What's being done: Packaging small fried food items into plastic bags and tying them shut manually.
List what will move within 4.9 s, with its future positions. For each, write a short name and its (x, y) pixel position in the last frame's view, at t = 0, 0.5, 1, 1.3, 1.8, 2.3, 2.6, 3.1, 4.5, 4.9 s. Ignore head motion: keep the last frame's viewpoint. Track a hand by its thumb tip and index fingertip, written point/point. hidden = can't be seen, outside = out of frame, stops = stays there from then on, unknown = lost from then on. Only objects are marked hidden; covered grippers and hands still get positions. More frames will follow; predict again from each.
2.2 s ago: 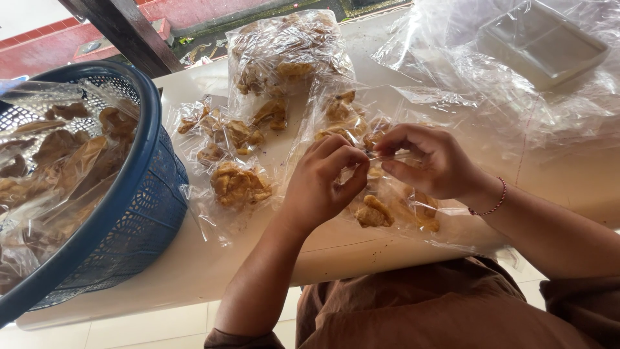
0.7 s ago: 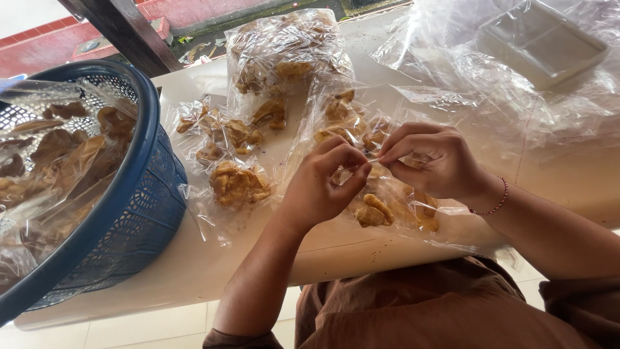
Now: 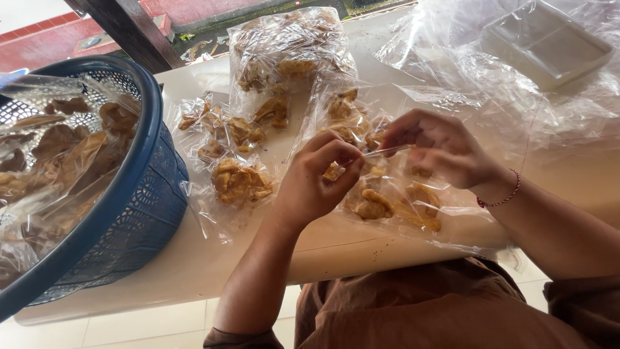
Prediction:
small clear bag of fried snacks: (373, 193) (382, 199) (383, 200) (381, 200) (381, 199) (380, 198) (379, 197) (381, 196) (389, 191) (385, 192)
left hand: (363, 160)/(363, 159) (373, 163)/(374, 162) (374, 162)/(374, 165) (373, 159)/(372, 160) (374, 158)/(379, 156) (369, 170)/(368, 167) (368, 164)/(366, 165) (374, 163)/(370, 164) (379, 162)/(380, 159) (376, 156)/(378, 151)
right hand: (405, 157)/(384, 139) (383, 165)/(381, 152) (382, 159)/(381, 161) (385, 159)/(383, 151) (393, 156)/(389, 149) (379, 167)/(375, 155) (381, 161)/(385, 165) (385, 163)/(383, 150) (391, 158)/(388, 153) (387, 158)/(386, 149)

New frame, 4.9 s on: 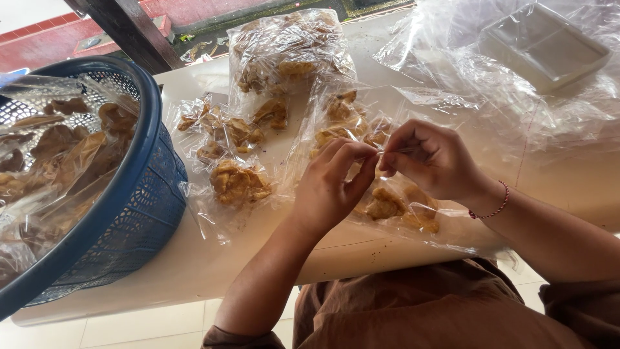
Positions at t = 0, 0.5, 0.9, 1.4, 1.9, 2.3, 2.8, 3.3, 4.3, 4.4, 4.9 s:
left hand: (376, 158)/(378, 153) (374, 163)/(373, 160) (375, 165)/(376, 164) (375, 165)/(375, 164) (375, 166)/(371, 168) (373, 166)/(370, 161) (373, 166)/(375, 154) (376, 167)/(378, 163) (374, 166)/(378, 162) (373, 166)/(377, 163) (380, 170)/(380, 163)
right hand: (387, 160)/(386, 151) (385, 164)/(386, 158) (386, 166)/(385, 158) (386, 167)/(384, 152) (381, 168)/(383, 153) (381, 172)/(383, 158) (382, 164)/(383, 156) (385, 164)/(380, 158) (379, 165)/(385, 173) (381, 164)/(387, 179) (387, 167)/(388, 161)

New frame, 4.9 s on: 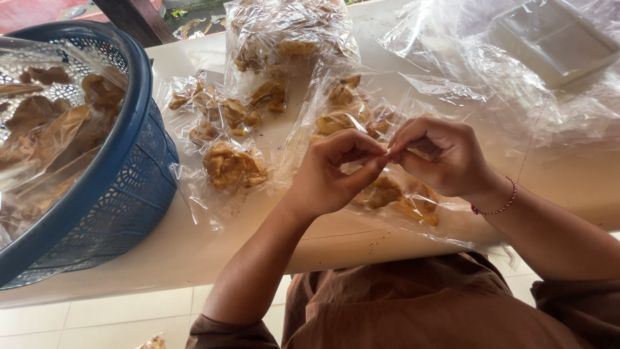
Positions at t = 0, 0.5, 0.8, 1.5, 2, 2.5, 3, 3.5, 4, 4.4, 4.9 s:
small clear bag of fried snacks: (381, 187) (381, 183) (378, 188) (385, 186) (385, 188) (385, 187) (386, 188) (386, 191) (386, 190) (392, 185) (388, 163)
left hand: (386, 159)/(386, 152) (376, 153)/(382, 148) (376, 152)/(373, 150) (381, 163)/(379, 156) (376, 159)/(371, 162) (377, 158)/(370, 162) (378, 170)/(377, 170) (377, 168)/(373, 171) (377, 162)/(371, 168) (377, 170)/(377, 169) (375, 151)/(371, 150)
right hand: (392, 156)/(394, 151) (385, 154)/(386, 144) (384, 151)/(387, 161) (389, 159)/(389, 154) (384, 154)/(388, 157) (385, 157)/(383, 148) (386, 167)/(390, 163) (382, 162)/(387, 167) (386, 163)/(385, 158) (387, 159)/(386, 157) (395, 167)/(379, 141)

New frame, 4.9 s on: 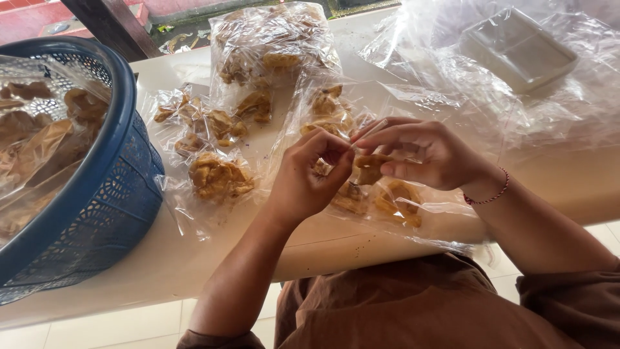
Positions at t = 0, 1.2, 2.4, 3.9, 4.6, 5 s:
small clear bag of fried snacks: (369, 167) (555, 180) (381, 173) hidden hidden hidden
left hand: (357, 155)/(353, 154) (487, 164)/(476, 180) (318, 123)/(316, 110) (354, 157)/(326, 102) (232, 124)/(210, 123) (227, 155)/(209, 117)
right hand: (376, 170)/(359, 146) (598, 158)/(567, 144) (377, 169)/(351, 156) (565, 163)/(530, 145) (396, 215)/(361, 182) (415, 186)/(381, 150)

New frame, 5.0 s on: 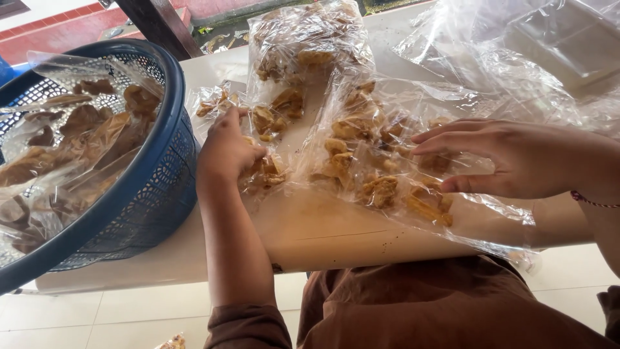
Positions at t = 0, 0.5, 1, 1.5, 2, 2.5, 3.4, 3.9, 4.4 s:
small clear bag of golden fried snacks: (258, 167) (261, 120) (351, 106) (364, 163) (360, 146) (364, 186) (375, 159) (388, 169) (380, 186)
left hand: (263, 152)/(248, 116) (246, 91)/(236, 85) (335, 99)/(328, 91) (376, 153)/(370, 151) (356, 137)/(349, 118) (370, 139)/(395, 138) (371, 130)/(378, 124) (366, 147)/(363, 131) (363, 136)/(370, 143)
right hand: (448, 189)/(413, 152) (452, 144)/(421, 122) (389, 149)/(388, 158) (423, 110)/(422, 104) (433, 107)/(426, 99) (412, 155)/(408, 149) (407, 146)/(398, 94) (407, 141)/(403, 131) (413, 132)/(409, 126)

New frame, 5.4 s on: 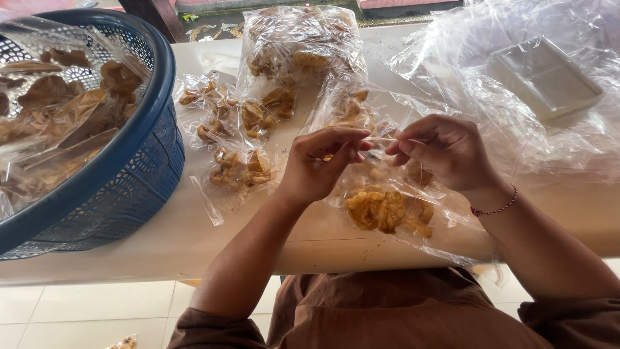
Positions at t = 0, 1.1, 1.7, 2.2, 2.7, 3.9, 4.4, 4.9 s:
small clear bag of golden fried snacks: (376, 197) (381, 200) (391, 199) (389, 200) (384, 200) stops
left hand: (359, 143)/(368, 135) (369, 149)/(375, 144) (372, 154)/(375, 137) (371, 147)/(373, 145) (369, 150)/(373, 146) (373, 161)/(371, 159) (371, 151)/(371, 147) (374, 163)/(374, 153)
right hand: (401, 147)/(399, 138) (399, 156)/(397, 146) (404, 157)/(405, 145) (402, 144)/(403, 144) (398, 150)/(399, 147) (398, 160)/(400, 154) (399, 153)/(397, 143) (398, 160)/(400, 157)

